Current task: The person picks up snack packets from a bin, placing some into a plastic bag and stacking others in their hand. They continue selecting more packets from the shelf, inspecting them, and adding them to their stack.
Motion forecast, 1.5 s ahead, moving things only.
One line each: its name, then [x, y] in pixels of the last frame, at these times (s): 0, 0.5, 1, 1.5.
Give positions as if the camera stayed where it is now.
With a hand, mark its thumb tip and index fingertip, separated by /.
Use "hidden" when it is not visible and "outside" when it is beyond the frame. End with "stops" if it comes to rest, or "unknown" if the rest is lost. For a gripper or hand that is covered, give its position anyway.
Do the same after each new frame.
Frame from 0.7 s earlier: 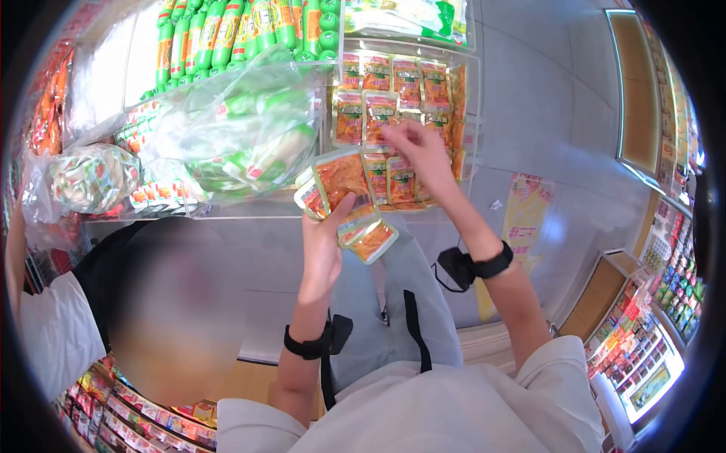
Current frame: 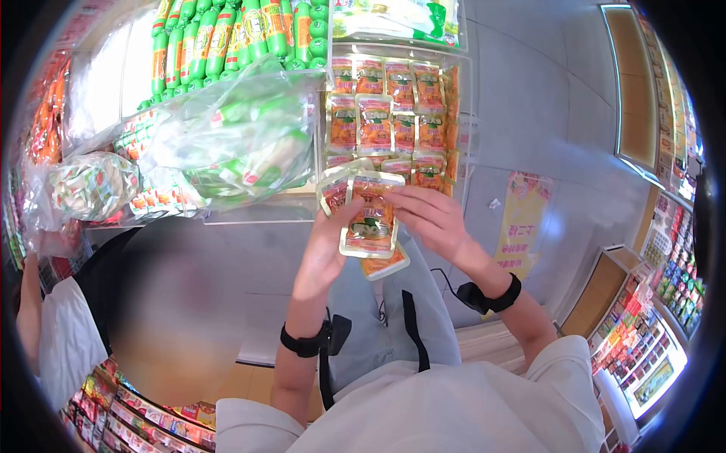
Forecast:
orange snack packet: [371, 215] [404, 156] [397, 128] [397, 128]
right hand: [407, 214]/[405, 206] [421, 154]/[422, 158] [401, 134]/[409, 142] [411, 116]/[416, 106]

